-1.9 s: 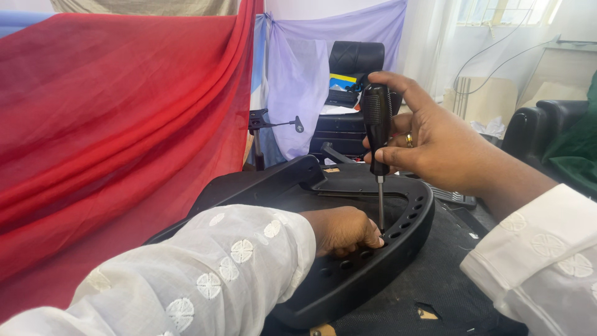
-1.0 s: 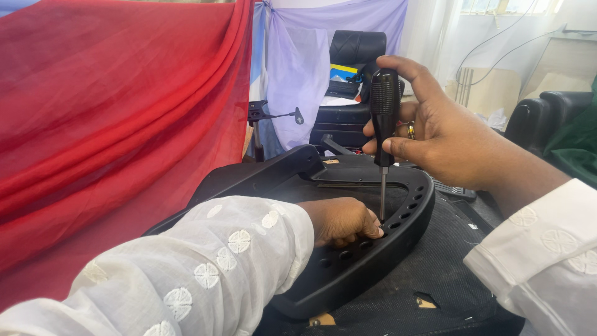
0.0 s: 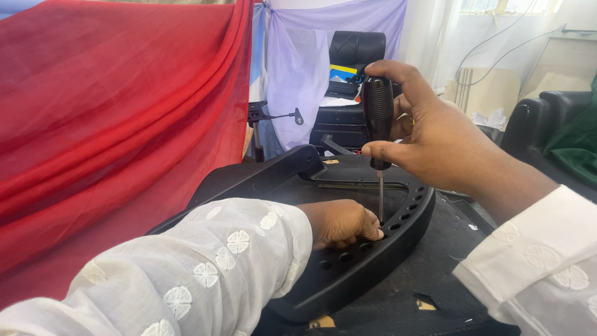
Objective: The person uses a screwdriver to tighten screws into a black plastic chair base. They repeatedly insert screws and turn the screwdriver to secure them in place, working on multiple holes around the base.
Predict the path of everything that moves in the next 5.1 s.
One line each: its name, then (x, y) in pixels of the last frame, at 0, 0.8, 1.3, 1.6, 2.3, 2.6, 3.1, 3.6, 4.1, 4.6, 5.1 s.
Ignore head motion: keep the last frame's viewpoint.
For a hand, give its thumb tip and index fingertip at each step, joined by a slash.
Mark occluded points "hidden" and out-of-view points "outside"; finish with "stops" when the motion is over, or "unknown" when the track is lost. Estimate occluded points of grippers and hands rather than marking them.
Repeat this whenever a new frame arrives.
black-handled screwdriver: (380, 136) (378, 133) (386, 134) (381, 135) (391, 137) (382, 140) (383, 140) (373, 133) (404, 123) (397, 129) (394, 129)
left hand: (381, 235)/(381, 243) (381, 236)/(380, 246) (380, 236)/(372, 240) (382, 237)/(374, 241) (380, 237)/(371, 237) (380, 238)/(369, 236) (381, 238)/(372, 241) (379, 237)/(368, 237) (377, 235)/(377, 236) stops
right hand: (373, 155)/(376, 72) (366, 144)/(366, 63) (381, 141)/(363, 65) (381, 147)/(371, 78) (384, 155)/(393, 84) (386, 153)/(367, 81) (390, 150)/(363, 83) (367, 147)/(365, 76) (400, 132)/(404, 58) (392, 136)/(392, 59) (391, 141)/(383, 57)

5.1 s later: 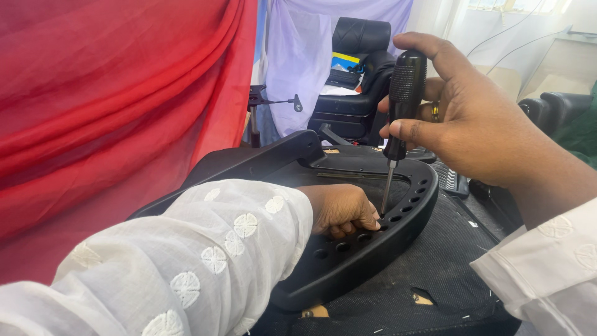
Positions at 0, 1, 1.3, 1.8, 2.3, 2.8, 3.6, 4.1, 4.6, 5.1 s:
black-handled screwdriver: (401, 117) (374, 126) (378, 123) (385, 124) (388, 121) (394, 122) (382, 128) (387, 128) (390, 126) (396, 124)
right hand: (397, 129)/(395, 40) (354, 139)/(360, 70) (361, 115)/(355, 47) (360, 127)/(358, 48) (371, 116)/(364, 48) (380, 119)/(379, 49) (375, 114)/(372, 55) (377, 120)/(390, 78) (375, 129)/(387, 77) (387, 125)/(384, 62)

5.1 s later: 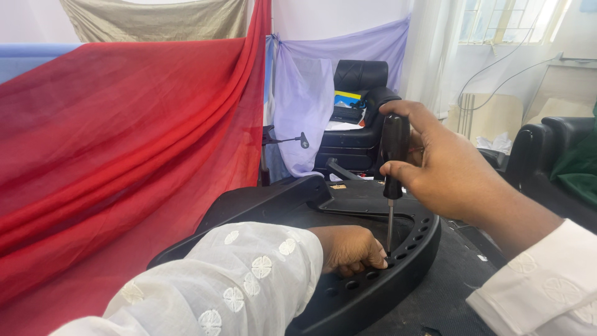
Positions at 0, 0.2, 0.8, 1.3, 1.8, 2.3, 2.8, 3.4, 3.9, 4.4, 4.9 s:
black-handled screwdriver: (395, 164) (399, 164) (380, 167) (401, 162) (427, 160) (414, 186) (389, 219) (427, 172) (334, 214) (342, 214) (368, 181)
black plastic chair base frame: (355, 205) (357, 205) (355, 205) (355, 204) (355, 206) (359, 211) (358, 242) (385, 247) stops
left hand: (384, 265)/(384, 268) (383, 263)/(383, 266) (385, 266)/(381, 270) (381, 265)/(381, 267) (401, 243)/(385, 257) (375, 328)/(363, 279) (364, 283)/(335, 273) (329, 207)/(350, 230) (296, 197)/(349, 211) (296, 193)/(358, 211) (335, 209)/(346, 225)
right hand: (386, 165)/(379, 109) (387, 170)/(393, 112) (367, 174)/(364, 123) (391, 169)/(410, 116) (424, 137)/(434, 134) (416, 169)/(418, 174) (391, 197)/(391, 208) (399, 158)/(399, 158) (344, 237)/(345, 227) (348, 239)/(353, 232) (363, 207)/(372, 213)

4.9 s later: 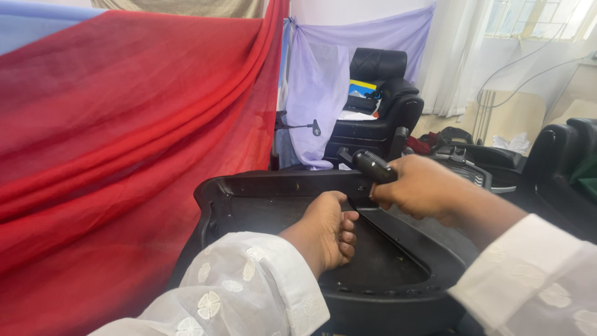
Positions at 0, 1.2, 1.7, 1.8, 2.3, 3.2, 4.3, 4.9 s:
black-handled screwdriver: (379, 170) (484, 227) (475, 229) (473, 231) (477, 231) (449, 244) (496, 215) (476, 218)
black plastic chair base frame: (382, 222) (383, 218) (386, 218) (386, 219) (390, 222) (390, 222) (397, 194) (395, 205)
small screw: hidden (451, 249) (446, 253) (446, 257) (444, 253) hidden (449, 200) (434, 219)
left hand: (343, 196)/(353, 213) (437, 277)/(432, 286) (442, 281)/(434, 289) (445, 285)/(432, 289) (450, 293)/(428, 288) (448, 299)/(436, 301) (428, 223)/(415, 229) (426, 234)/(422, 250)
right hand: (373, 195)/(381, 202) (450, 246)/(459, 250) (449, 252)/(455, 255) (450, 256)/(454, 255) (450, 253)/(455, 257) (457, 284)/(468, 280) (464, 198)/(457, 201) (446, 215)/(441, 218)

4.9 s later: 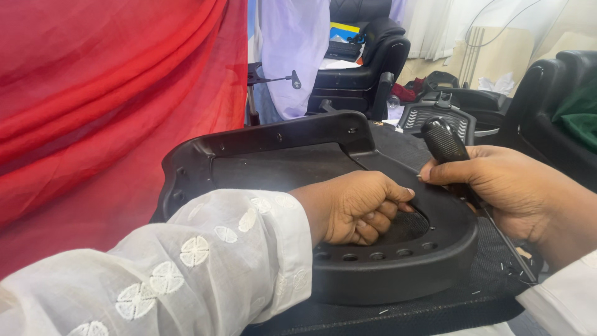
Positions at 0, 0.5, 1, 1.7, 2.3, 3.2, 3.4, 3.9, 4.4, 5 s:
black-handled screwdriver: (461, 172) (461, 168) (461, 171) (415, 200) (409, 198) (408, 197) (412, 199) (416, 195) (448, 92) (454, 107)
black plastic chair base frame: (379, 163) (377, 163) (373, 178) stops
small screw: (419, 176) (419, 170) (448, 214) hidden hidden hidden hidden hidden hidden hidden
left hand: (411, 192)/(407, 207) (439, 219)/(418, 227) (428, 250)/(416, 250) (422, 252)/(409, 249) (422, 252)/(408, 250) (420, 247)/(399, 243) (425, 244)/(398, 241) (425, 241)/(401, 237) (428, 235)/(387, 231) (423, 235)/(388, 233)
right hand: (431, 171)/(426, 174) (434, 166)/(427, 170) (455, 214)/(457, 204) (432, 247)/(438, 237) (426, 244)/(423, 236) (421, 243)/(418, 234) (414, 242)/(417, 237) (415, 230)/(399, 224) (432, 93)/(421, 89) (464, 111)/(440, 90)

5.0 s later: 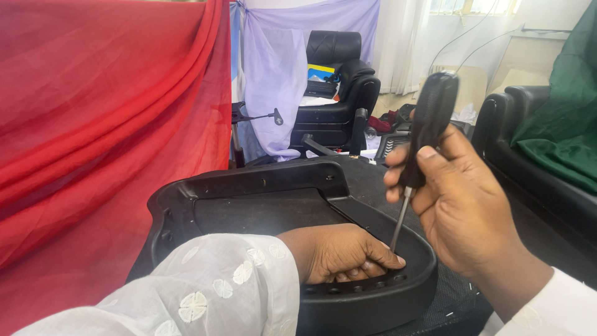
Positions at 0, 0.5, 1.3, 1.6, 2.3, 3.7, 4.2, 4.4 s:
black-handled screwdriver: (422, 145) (435, 143) (446, 147) (444, 146) (416, 153) (383, 165) (392, 163) (389, 161)
small screw: hidden (400, 254) (403, 261) (404, 261) (406, 264) (410, 268) hidden hidden
left hand: (404, 262)/(370, 263) (406, 263)/(371, 262) (401, 266)/(381, 269) (402, 266)/(381, 270) (400, 268)/(383, 270) (403, 273)/(383, 270) (416, 273)/(408, 292) (416, 274)/(409, 294)
right hand: (430, 149)/(408, 129) (437, 141)/(422, 122) (449, 143)/(435, 127) (444, 148)/(424, 128) (413, 182)/(399, 155) (374, 191)/(363, 90) (379, 191)/(367, 91) (384, 184)/(356, 75)

